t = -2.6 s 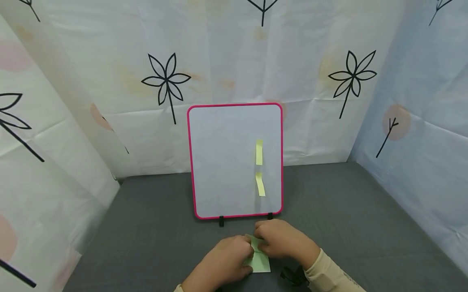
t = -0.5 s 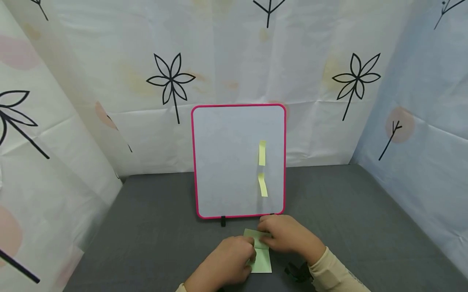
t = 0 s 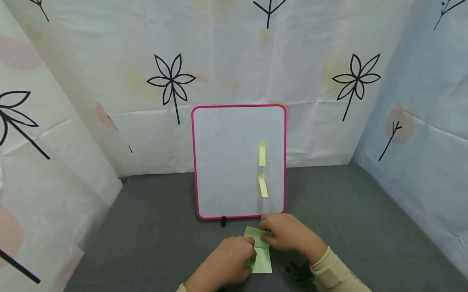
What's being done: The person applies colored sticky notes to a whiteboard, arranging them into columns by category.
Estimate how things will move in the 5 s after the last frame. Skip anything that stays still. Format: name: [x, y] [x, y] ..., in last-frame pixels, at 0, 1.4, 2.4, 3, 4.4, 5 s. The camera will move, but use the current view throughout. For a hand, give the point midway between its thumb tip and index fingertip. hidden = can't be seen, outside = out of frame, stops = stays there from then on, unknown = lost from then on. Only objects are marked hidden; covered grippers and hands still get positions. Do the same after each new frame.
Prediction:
light green square sticky note: [257, 237] [261, 217] [250, 207] [247, 193] [228, 148] [229, 148]
left hand: [245, 269] [245, 268] [244, 269] [232, 225] [196, 181] [216, 180]
right hand: [266, 239] [271, 226] [259, 215] [258, 204] [236, 154] [237, 154]

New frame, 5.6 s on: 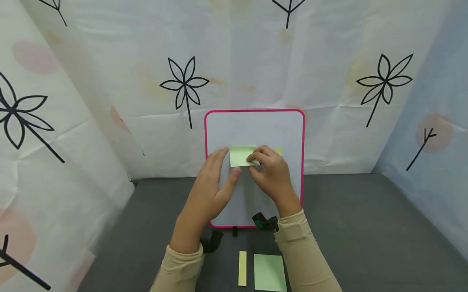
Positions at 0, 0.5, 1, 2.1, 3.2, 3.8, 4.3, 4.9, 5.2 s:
right hand: [249, 163] [248, 165] [250, 168] [244, 166] [236, 160] [237, 161] [241, 161] [247, 162] [250, 161]

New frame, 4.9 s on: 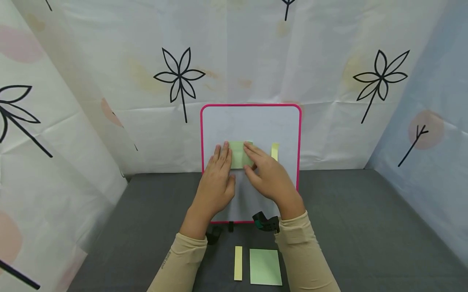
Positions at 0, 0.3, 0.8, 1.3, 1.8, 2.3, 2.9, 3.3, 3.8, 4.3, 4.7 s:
right hand: [243, 158] [246, 157] [248, 156] [246, 156] [235, 158] [238, 158] [248, 157] [250, 158] [248, 162] [246, 163] [238, 168]

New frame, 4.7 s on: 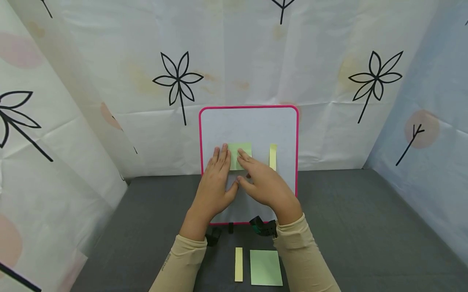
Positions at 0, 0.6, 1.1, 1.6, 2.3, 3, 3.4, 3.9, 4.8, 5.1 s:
right hand: [237, 169] [236, 169] [244, 168] [229, 175] [231, 197] [264, 212] [273, 223] [275, 239] [269, 269] [268, 270]

